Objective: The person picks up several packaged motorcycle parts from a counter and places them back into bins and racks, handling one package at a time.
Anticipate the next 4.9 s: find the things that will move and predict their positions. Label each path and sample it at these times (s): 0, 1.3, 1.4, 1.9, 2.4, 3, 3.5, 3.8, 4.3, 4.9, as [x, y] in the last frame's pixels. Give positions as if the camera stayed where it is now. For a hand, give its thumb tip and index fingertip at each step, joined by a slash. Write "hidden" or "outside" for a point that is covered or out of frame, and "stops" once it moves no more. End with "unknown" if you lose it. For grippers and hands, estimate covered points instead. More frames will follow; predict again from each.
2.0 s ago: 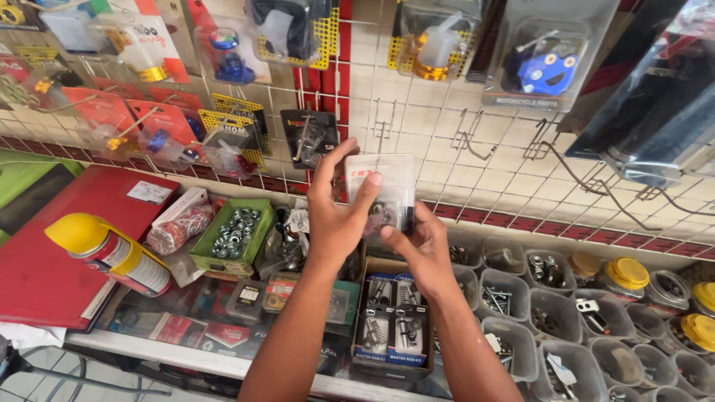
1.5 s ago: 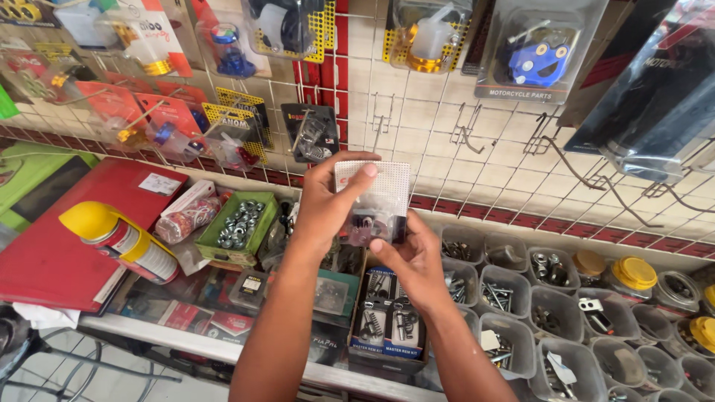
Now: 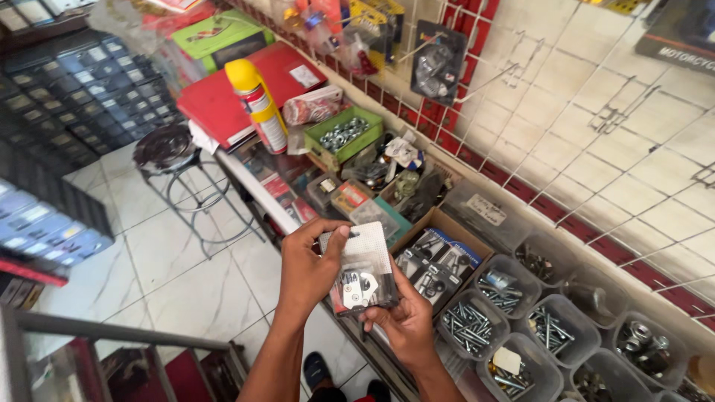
white-carded blister pack with metal part: [360, 268] outside outside outside outside outside outside outside outside outside
left hand: [346, 227]/[347, 223] outside outside outside outside outside outside outside outside outside
right hand: [365, 307]/[383, 255] outside outside outside outside outside outside outside outside outside

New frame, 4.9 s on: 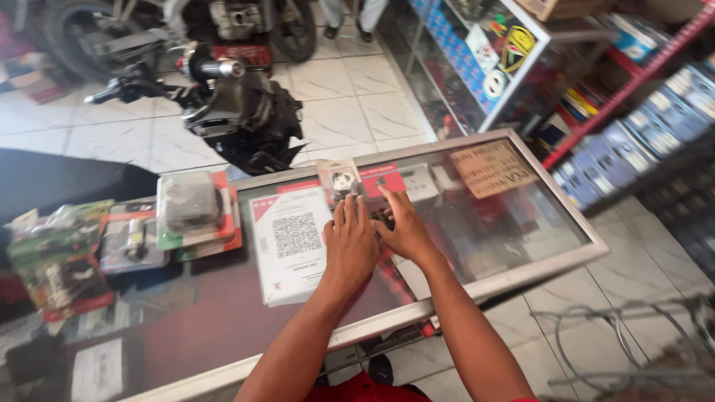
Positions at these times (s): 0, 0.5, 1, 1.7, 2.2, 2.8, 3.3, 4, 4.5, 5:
left hand: [369, 232]/[359, 198] [453, 327]/[466, 288] outside outside outside unknown
right hand: [374, 224]/[381, 186] [468, 321]/[483, 291] outside outside outside unknown

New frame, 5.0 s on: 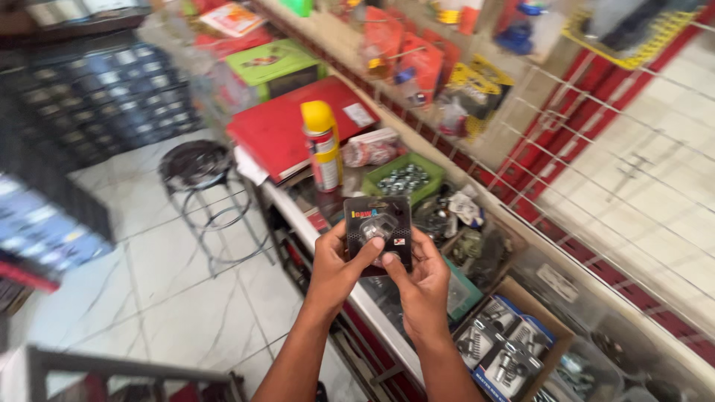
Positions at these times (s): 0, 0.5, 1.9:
black-carded blister pack with chrome part: [378, 234] [212, 335] outside
left hand: [379, 240]/[378, 224] [222, 333]/[217, 318] outside
right hand: [386, 254]/[396, 225] [251, 313]/[246, 296] outside

